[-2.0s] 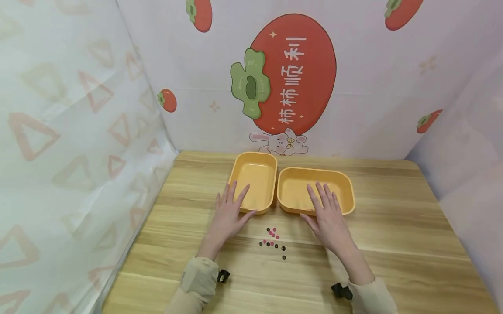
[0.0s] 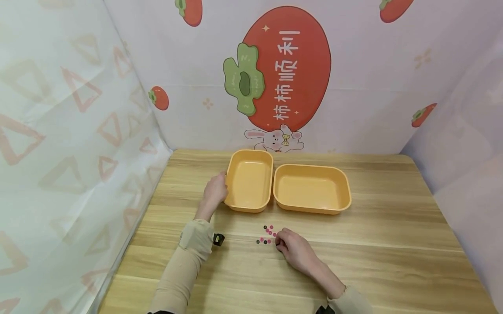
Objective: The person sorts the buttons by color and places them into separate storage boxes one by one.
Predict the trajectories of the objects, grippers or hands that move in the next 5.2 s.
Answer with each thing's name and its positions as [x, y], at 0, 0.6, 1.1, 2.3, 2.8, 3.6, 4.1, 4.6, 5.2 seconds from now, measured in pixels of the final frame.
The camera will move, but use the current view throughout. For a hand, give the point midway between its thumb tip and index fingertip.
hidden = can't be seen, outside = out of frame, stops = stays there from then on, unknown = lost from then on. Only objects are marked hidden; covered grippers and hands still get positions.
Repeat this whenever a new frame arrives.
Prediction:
small black button: hidden [276, 238] [276, 236] [264, 191] [252, 185] [246, 186] [250, 197] stops
right hand: [277, 248] [276, 243] [278, 240] [263, 193] [251, 187] [245, 187] [245, 189] [249, 194] [259, 212]

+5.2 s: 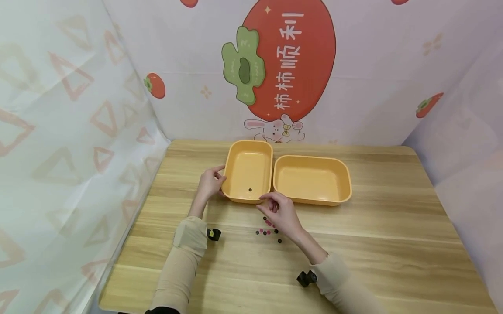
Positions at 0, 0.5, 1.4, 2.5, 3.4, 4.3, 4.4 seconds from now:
small black button: [265, 218] [265, 218] [265, 218] hidden [268, 208] [259, 172] [258, 172]
right hand: [258, 205] [265, 220] [269, 221] [267, 220] [267, 210] [258, 174] [257, 174]

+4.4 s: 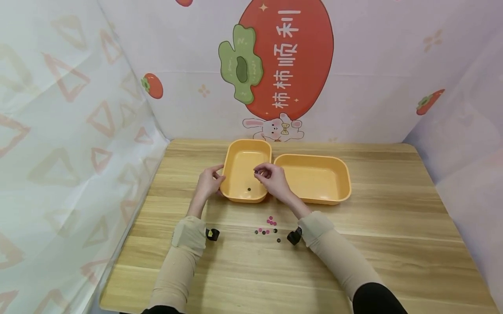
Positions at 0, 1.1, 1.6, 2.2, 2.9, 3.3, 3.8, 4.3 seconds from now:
right hand: [255, 173] [259, 175] [278, 203] [283, 226] [279, 241] stops

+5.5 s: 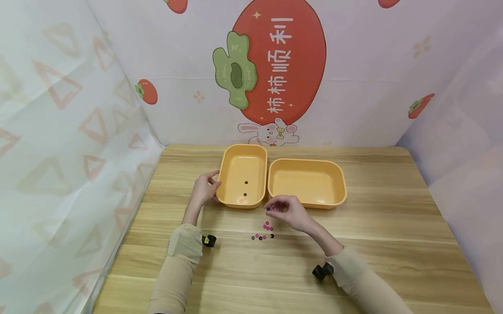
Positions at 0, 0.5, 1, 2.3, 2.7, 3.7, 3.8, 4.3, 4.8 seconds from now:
small black button: [268, 208] [259, 184] [254, 177] [245, 185] stops
right hand: [266, 212] [257, 187] [252, 179] [250, 176] [251, 176] [273, 220] [274, 227] [271, 233] [268, 238]

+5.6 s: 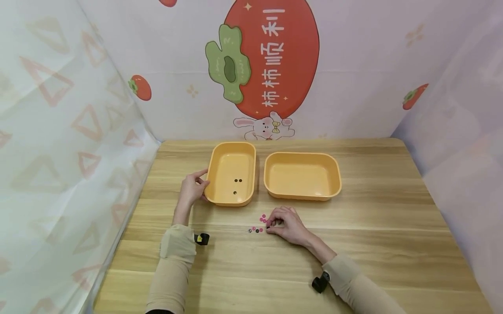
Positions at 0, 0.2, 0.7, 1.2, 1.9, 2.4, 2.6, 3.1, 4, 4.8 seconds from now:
larger black button: [268, 228] [268, 227] [268, 224] [255, 195] [241, 179] [245, 183] stops
right hand: [267, 230] [267, 230] [267, 227] [254, 199] [240, 182] [241, 179] [243, 186] [246, 220] [247, 233] [245, 239]

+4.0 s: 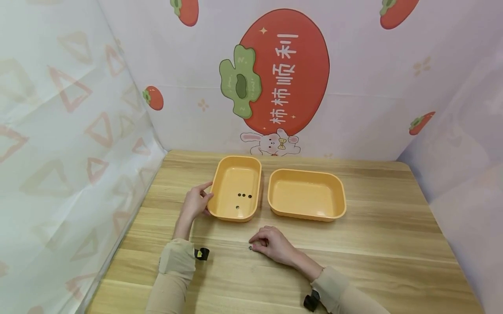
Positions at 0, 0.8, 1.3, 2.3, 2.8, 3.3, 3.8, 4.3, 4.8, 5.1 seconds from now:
small black button: [251, 248] [249, 251] [250, 252] [255, 232] [253, 208] [247, 192] [241, 189] [242, 198] stops
right hand: [250, 248] [247, 254] [249, 254] [252, 235] [249, 210] [243, 194] [238, 191] [239, 189] [252, 200] [257, 235]

